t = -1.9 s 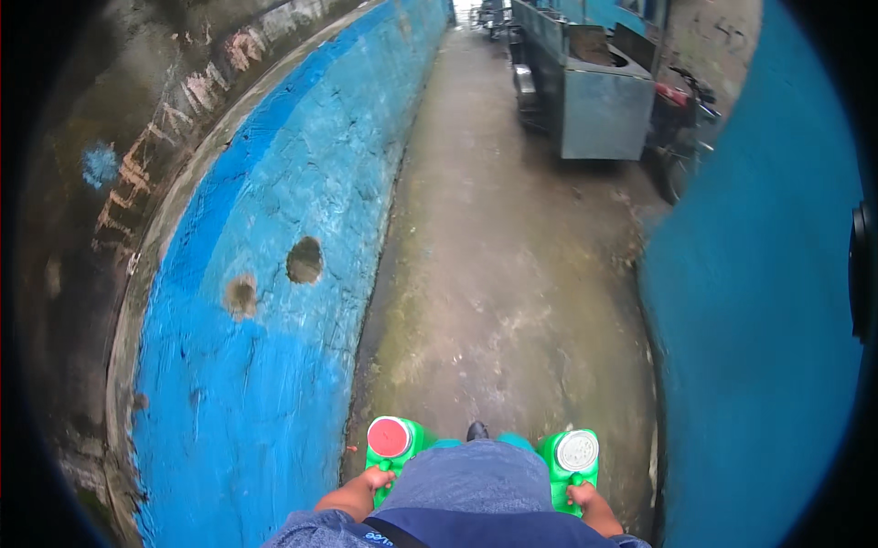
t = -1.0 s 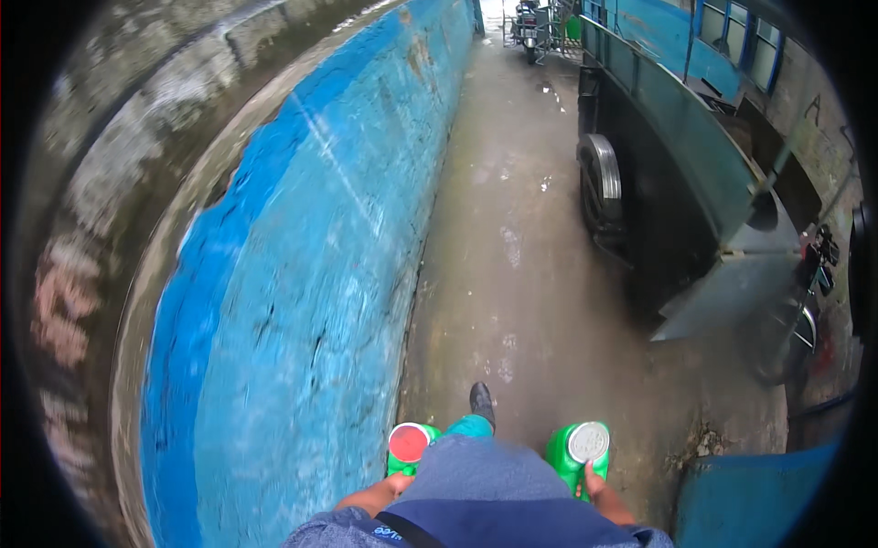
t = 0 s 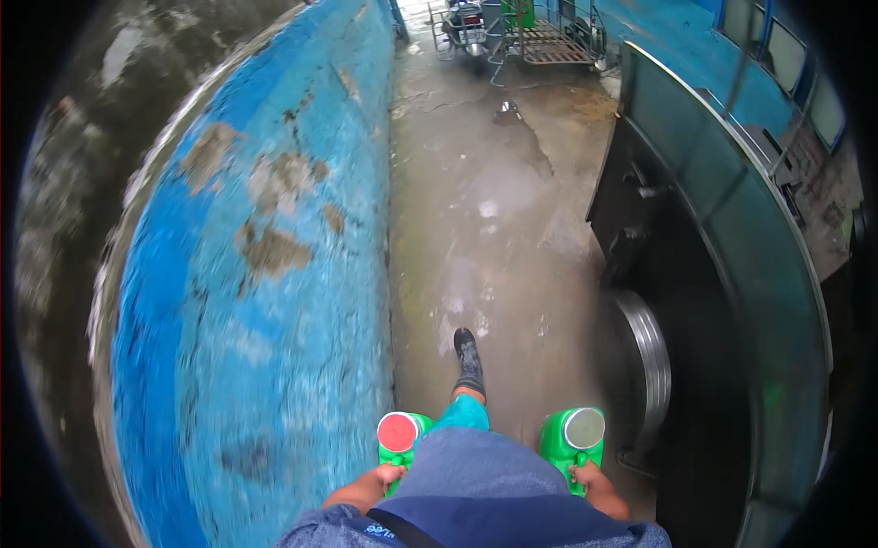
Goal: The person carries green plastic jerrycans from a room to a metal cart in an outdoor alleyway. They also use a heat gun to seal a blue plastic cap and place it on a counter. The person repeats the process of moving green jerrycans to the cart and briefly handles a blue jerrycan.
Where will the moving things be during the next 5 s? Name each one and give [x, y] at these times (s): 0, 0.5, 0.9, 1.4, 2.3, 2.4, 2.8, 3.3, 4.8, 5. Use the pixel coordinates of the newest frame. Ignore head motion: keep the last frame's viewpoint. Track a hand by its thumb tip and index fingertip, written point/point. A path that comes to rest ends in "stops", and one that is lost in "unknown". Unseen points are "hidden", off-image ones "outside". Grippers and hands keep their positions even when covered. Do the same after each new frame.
green jerrycan with red cap: [402, 447] [402, 284] [421, 187] [498, 133] [526, 55] [526, 54] [518, 44] [522, 39] stops
green jerrycan with white cap: [572, 443] [565, 306] [566, 235] [593, 148] [617, 86] [611, 75] [589, 46] [561, 33] [539, 12] [539, 12]
left hand: [407, 467]/[406, 468] [401, 273]/[397, 279] [430, 170]/[427, 172] [506, 114]/[500, 121] [531, 32]/[525, 35] [529, 32]/[524, 35] [522, 23]/[516, 25] stops
right hand: [568, 468]/[571, 470] [558, 315]/[562, 323] [559, 227]/[565, 235] [591, 136]/[595, 141] [611, 74]/[616, 80] [608, 64]/[613, 69] [588, 33]/[593, 36] [557, 18]/[562, 21] outside outside

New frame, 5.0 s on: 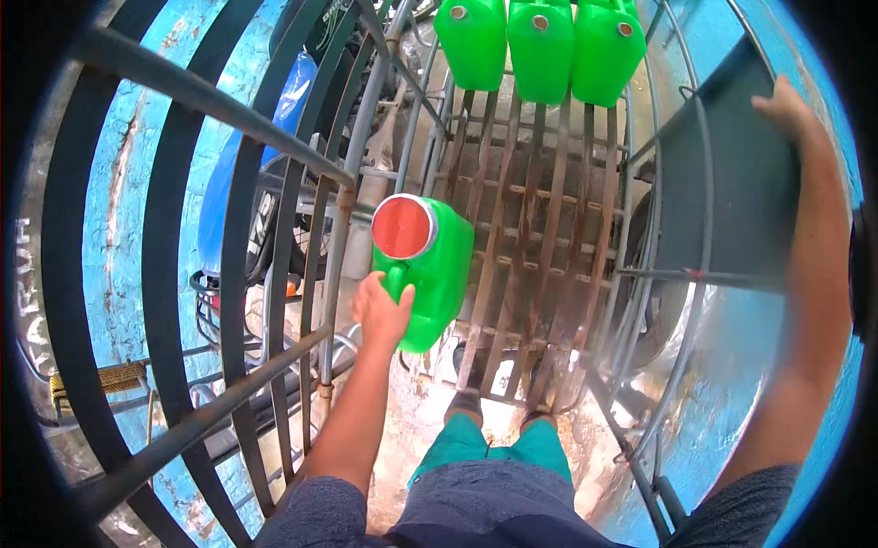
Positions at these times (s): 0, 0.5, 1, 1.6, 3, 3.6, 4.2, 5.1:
green jerrycan with red cap: [423, 270] [419, 265] [435, 180] [467, 113] stops
left hand: [405, 298]/[376, 282] [420, 346]/[379, 314] [433, 254]/[396, 211] [486, 295]/[471, 260] [398, 536]/[386, 528] outside outside [307, 509]/[316, 503]
right hand: [755, 93]/[772, 74] [779, 111]/[785, 89] [801, 137]/[795, 102] [774, 89]/[775, 96] [424, 500]/[418, 492] [381, 437]/[381, 425] [247, 489]/[246, 486] [280, 508]/[281, 507]

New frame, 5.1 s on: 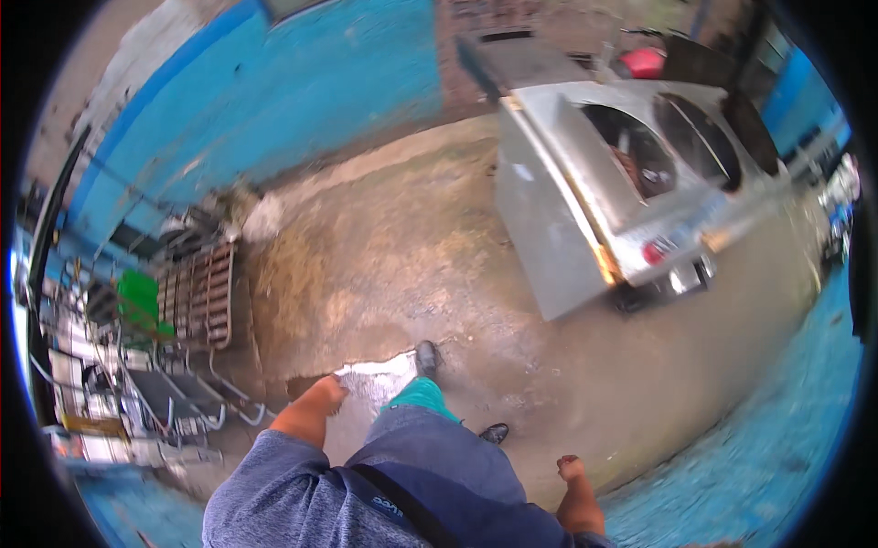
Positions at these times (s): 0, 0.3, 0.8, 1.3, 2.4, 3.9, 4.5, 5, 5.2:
left hand: [351, 393]/[344, 385] [330, 399]/[323, 393] [296, 296]/[292, 294] [284, 230]/[278, 238] [355, 98]/[356, 101] [353, 105]/[349, 110] [347, 116]/[345, 121] [353, 116]/[353, 119] [357, 110]/[358, 113]
right hand: [557, 461]/[561, 460] [551, 391]/[552, 392] [505, 328]/[507, 334] [444, 166]/[446, 167] [442, 115]/[447, 118] [441, 104]/[444, 108] [437, 106]/[443, 111] [429, 102]/[437, 107] [425, 105]/[432, 111]

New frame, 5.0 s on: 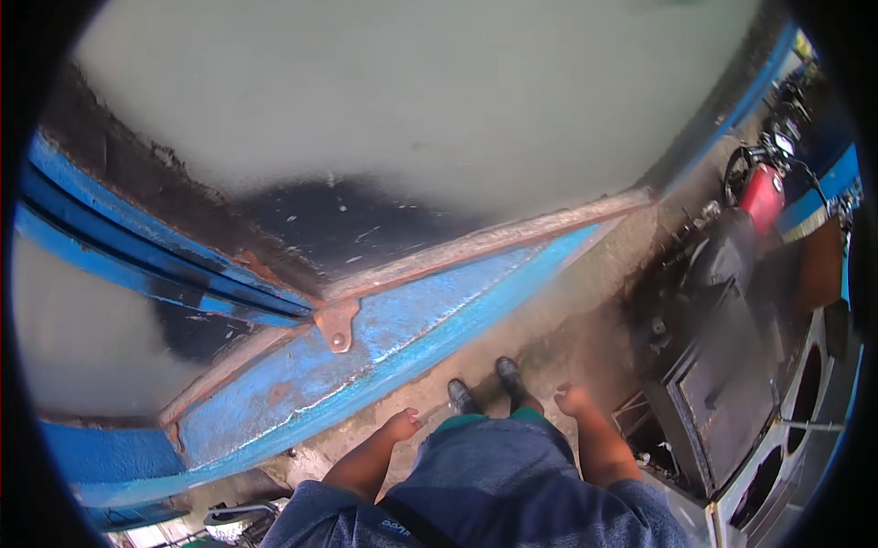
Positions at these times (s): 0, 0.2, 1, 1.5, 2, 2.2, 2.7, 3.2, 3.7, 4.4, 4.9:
left hand: [422, 425]/[416, 413] [429, 420]/[423, 407] [435, 420]/[428, 407] [509, 366]/[510, 350] [611, 527]/[619, 515] outside outside [724, 524]/[726, 513] [730, 494]/[723, 491] [815, 377]/[811, 370] [822, 324]/[817, 321]
right hand: [557, 398]/[562, 390] [555, 411]/[559, 403] [581, 436]/[582, 430] [538, 521]/[537, 520] outside outside outside outside [749, 512]/[747, 512] [805, 411]/[803, 412] [828, 363]/[826, 365]

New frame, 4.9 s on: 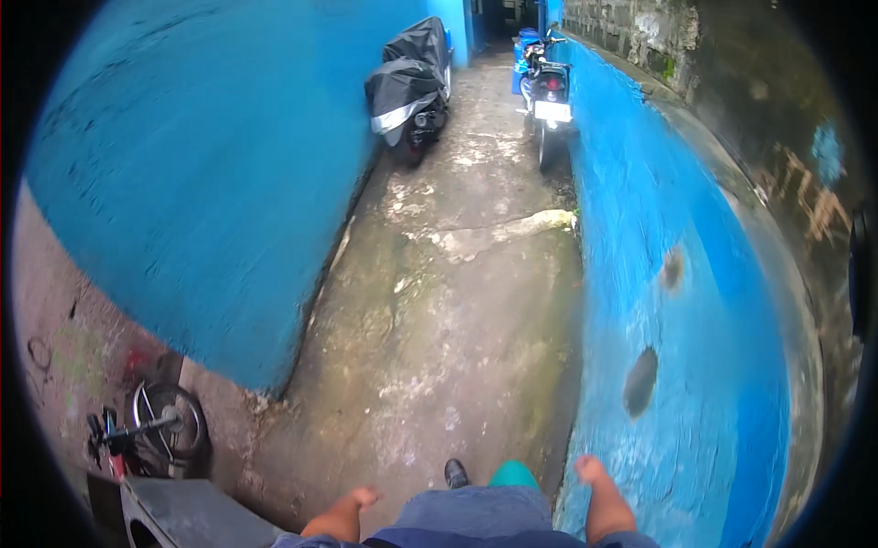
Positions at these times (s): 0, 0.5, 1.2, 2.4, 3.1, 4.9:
left hand: [383, 495]/[374, 490] [392, 290]/[380, 291] [443, 143]/[437, 148] [460, 66]/[460, 69] [457, 66]/[455, 69] [472, 37]/[470, 40]
right hand: [577, 465]/[580, 466] [565, 338]/[568, 340] [542, 197]/[545, 200] [510, 96]/[511, 99] [504, 63]/[506, 65] [508, 47]/[508, 48]

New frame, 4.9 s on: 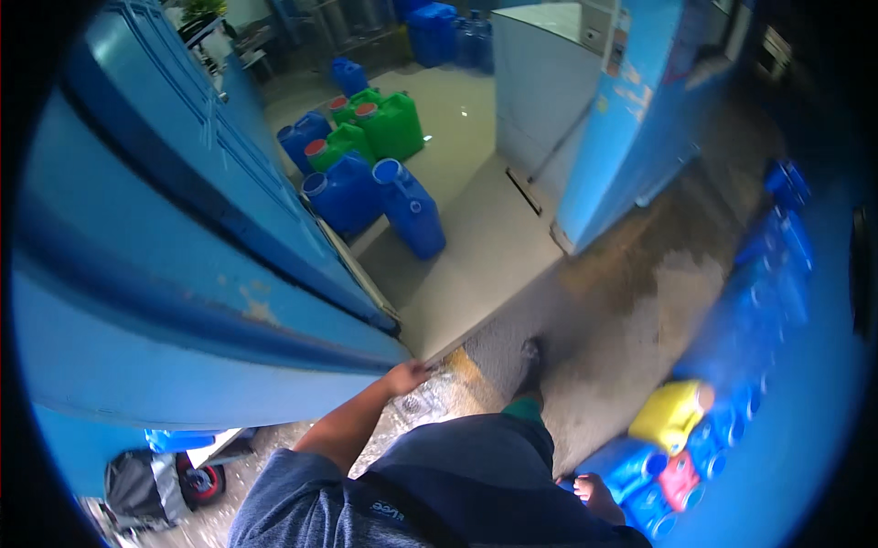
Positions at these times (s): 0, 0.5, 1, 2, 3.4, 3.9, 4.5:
green jerrycan with red cap: [390, 126] [390, 126] [390, 126] [395, 126] [395, 128] [408, 130] [390, 100]
green jerrycan with red cap: [340, 149] [340, 149] [340, 149] [340, 149] [356, 130] [415, 113] [513, 179]
left hand: [430, 378]/[425, 367] [423, 380]/[411, 380] [403, 275]/[396, 287] [357, 144]/[363, 155] [366, 120]/[364, 133] [429, 92]/[433, 104] [517, 159]/[524, 161]
right hand: [573, 482]/[570, 481] [571, 212]/[571, 214] [538, 180]/[540, 181] [405, 118]/[403, 119] [404, 122]/[401, 122] [420, 123]/[416, 126] [405, 103]/[401, 105]

